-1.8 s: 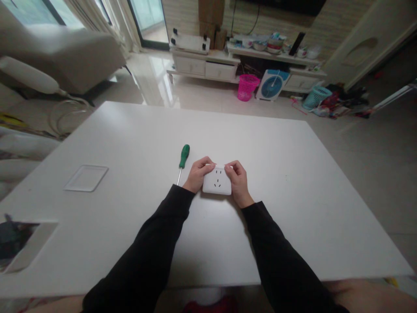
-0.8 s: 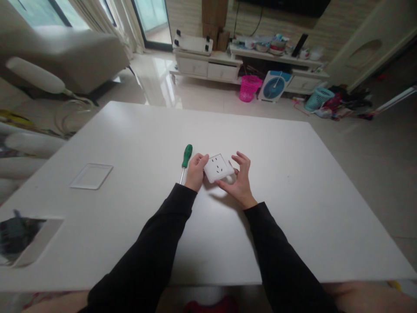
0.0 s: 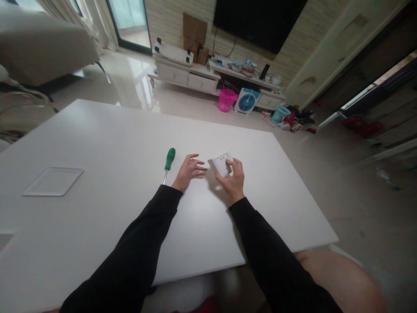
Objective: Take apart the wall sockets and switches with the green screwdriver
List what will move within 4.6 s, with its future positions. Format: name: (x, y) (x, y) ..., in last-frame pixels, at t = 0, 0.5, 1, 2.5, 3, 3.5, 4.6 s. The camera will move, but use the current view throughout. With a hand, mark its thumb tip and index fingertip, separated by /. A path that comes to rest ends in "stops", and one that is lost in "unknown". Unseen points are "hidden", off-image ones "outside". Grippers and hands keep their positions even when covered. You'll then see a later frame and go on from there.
white wall socket: (222, 164) (288, 176) stops
white open mounting box: (4, 242) hidden hidden hidden outside (2, 248) (209, 245)
dark gray switch module: hidden hidden hidden hidden outside outside (206, 232)
left hand: (198, 161)/(198, 157) (201, 165)/(201, 159) (203, 166)/(203, 162) (48, 185)/(38, 170) (8, 246)/outside (20, 234)/(14, 192) (201, 242)/(210, 203)
right hand: (217, 172)/(225, 162) (286, 177)/(295, 175) (300, 171)/(309, 167) (246, 233)/(249, 239) (244, 234)/(246, 241) (251, 238)/(251, 241) (252, 240)/(251, 244)

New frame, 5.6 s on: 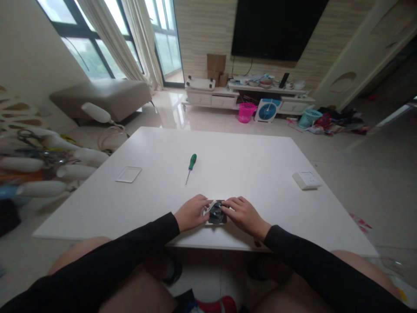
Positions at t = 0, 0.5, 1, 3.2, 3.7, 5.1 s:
dark gray switch module: (218, 211) (221, 209) (238, 195) (235, 199) (239, 199) (239, 199)
white square switch frame: (128, 174) (128, 174) (128, 174) (139, 168) (215, 203) (247, 207)
white switch rocker cover: hidden (209, 196) (200, 194) (195, 192) stops
left hand: (209, 214)/(213, 211) (207, 197)/(207, 198) (196, 193)/(199, 193) (145, 167)/(141, 171) (214, 199)/(207, 206) (202, 230)/(222, 204)
right hand: (226, 211)/(220, 210) (233, 208)/(224, 206) (244, 188)/(244, 192) (241, 200)/(237, 200) (232, 222)/(228, 200) (251, 219)/(244, 199)

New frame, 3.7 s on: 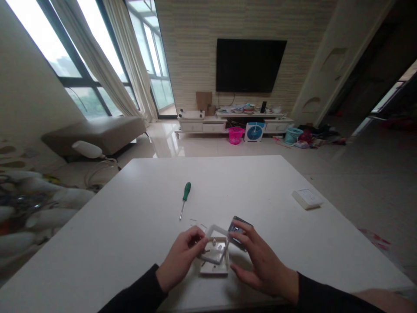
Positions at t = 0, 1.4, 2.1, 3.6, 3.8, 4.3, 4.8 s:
white open mounting box: (215, 261) (214, 257) (214, 257) (221, 251) (223, 259) (223, 258) (220, 264)
white square switch frame: (214, 243) (251, 240) (258, 236) (269, 244) stops
pair of small metal screws: (210, 259) (210, 259) (210, 259) (210, 259) (221, 265) hidden hidden
left hand: (212, 238)/(205, 247) (203, 280)/(223, 239) (202, 278)/(218, 241) (206, 268)/(216, 243) (210, 270)/(219, 244) (209, 266)/(217, 247) (209, 266)/(215, 251)
right hand: (237, 264)/(229, 235) (258, 254)/(247, 228) (264, 250)/(254, 223) (231, 267)/(233, 270) (231, 267)/(234, 272) (231, 250)/(236, 260) (228, 285)/(234, 281)

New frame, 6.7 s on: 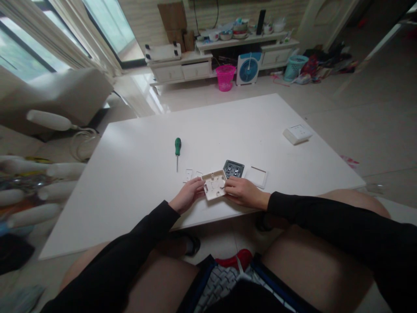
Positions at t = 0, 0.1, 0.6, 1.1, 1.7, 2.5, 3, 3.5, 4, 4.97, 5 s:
white open mounting box: (214, 185) (214, 185) (212, 185) (212, 187) (195, 171) (219, 192) (225, 195) (218, 195) (215, 193) (212, 191) (212, 191)
left hand: (208, 181)/(209, 182) (210, 182)/(209, 183) (208, 181)/(206, 183) (206, 181)/(203, 181) (188, 172)/(186, 168) (206, 205)/(207, 181) (210, 194)/(212, 197) (191, 197)/(194, 199) (180, 196)/(185, 195) (200, 196)/(207, 188) (200, 196)/(207, 189)
right hand: (224, 194)/(226, 196) (224, 194)/(225, 195) (223, 192)/(224, 191) (223, 195)/(221, 190) (225, 193)/(220, 185) (227, 191)/(230, 195) (230, 192)/(236, 195) (229, 190)/(230, 193) (227, 204)/(231, 202) (229, 194)/(224, 194) (229, 195)/(224, 194)

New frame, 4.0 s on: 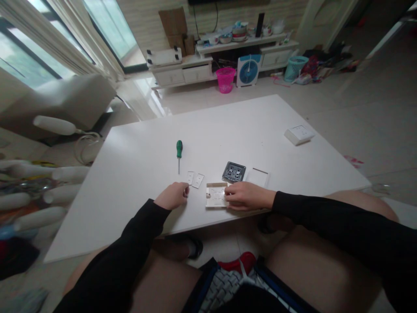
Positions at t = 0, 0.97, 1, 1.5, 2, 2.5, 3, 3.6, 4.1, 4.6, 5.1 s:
white open mounting box: (217, 196) (214, 193) (214, 193) (212, 193) (210, 191) (204, 191) (208, 191) (211, 193) (211, 194) (207, 184) (207, 184)
dark gray switch module: (234, 172) (234, 172) (234, 172) (234, 172) (234, 172) (234, 172) (234, 172) (233, 173) (229, 170) (219, 197) (217, 207)
left hand: (181, 198)/(187, 198) (202, 198)/(209, 190) (202, 198)/(208, 192) (202, 203)/(199, 202) (196, 193)/(204, 189) (205, 205)/(205, 198) (206, 206)/(211, 183) (207, 208)/(210, 182) (208, 207)/(211, 182) (219, 202)/(221, 188) (220, 203)/(223, 201)
right hand: (228, 206)/(233, 204) (230, 196)/(226, 196) (230, 197)/(225, 196) (231, 195)/(226, 195) (232, 196)/(229, 197) (232, 196)/(229, 198) (233, 197)/(230, 198) (235, 183)/(235, 168) (231, 181)/(230, 166) (227, 216)/(221, 192) (227, 205)/(225, 198)

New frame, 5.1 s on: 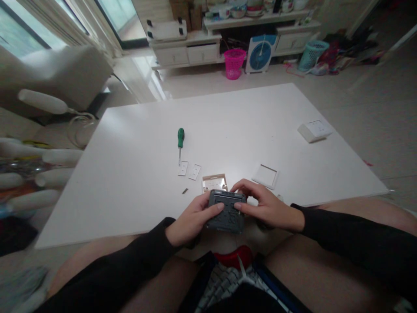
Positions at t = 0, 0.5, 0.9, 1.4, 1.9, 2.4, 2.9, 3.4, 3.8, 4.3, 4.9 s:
dark gray switch module: (226, 211) (225, 212) (227, 211) (228, 206) (228, 205) (227, 204) (229, 204) (230, 203) (231, 202) (229, 199) (227, 195)
left hand: (227, 204)/(229, 201) (228, 206)/(227, 204) (229, 217)/(228, 202) (228, 212)/(228, 194) (228, 215)/(228, 193) (226, 215)/(226, 191) (226, 215)/(227, 192) (229, 207)/(227, 192) (230, 210)/(228, 194) (232, 212)/(226, 189) (229, 214)/(223, 181)
right hand: (234, 206)/(231, 197) (232, 210)/(231, 201) (233, 207)/(232, 198) (233, 210)/(232, 192) (235, 216)/(232, 193) (233, 214)/(232, 191) (234, 216)/(234, 194) (234, 213)/(234, 191) (234, 215)/(232, 192) (233, 211)/(231, 187) (235, 207)/(226, 181)

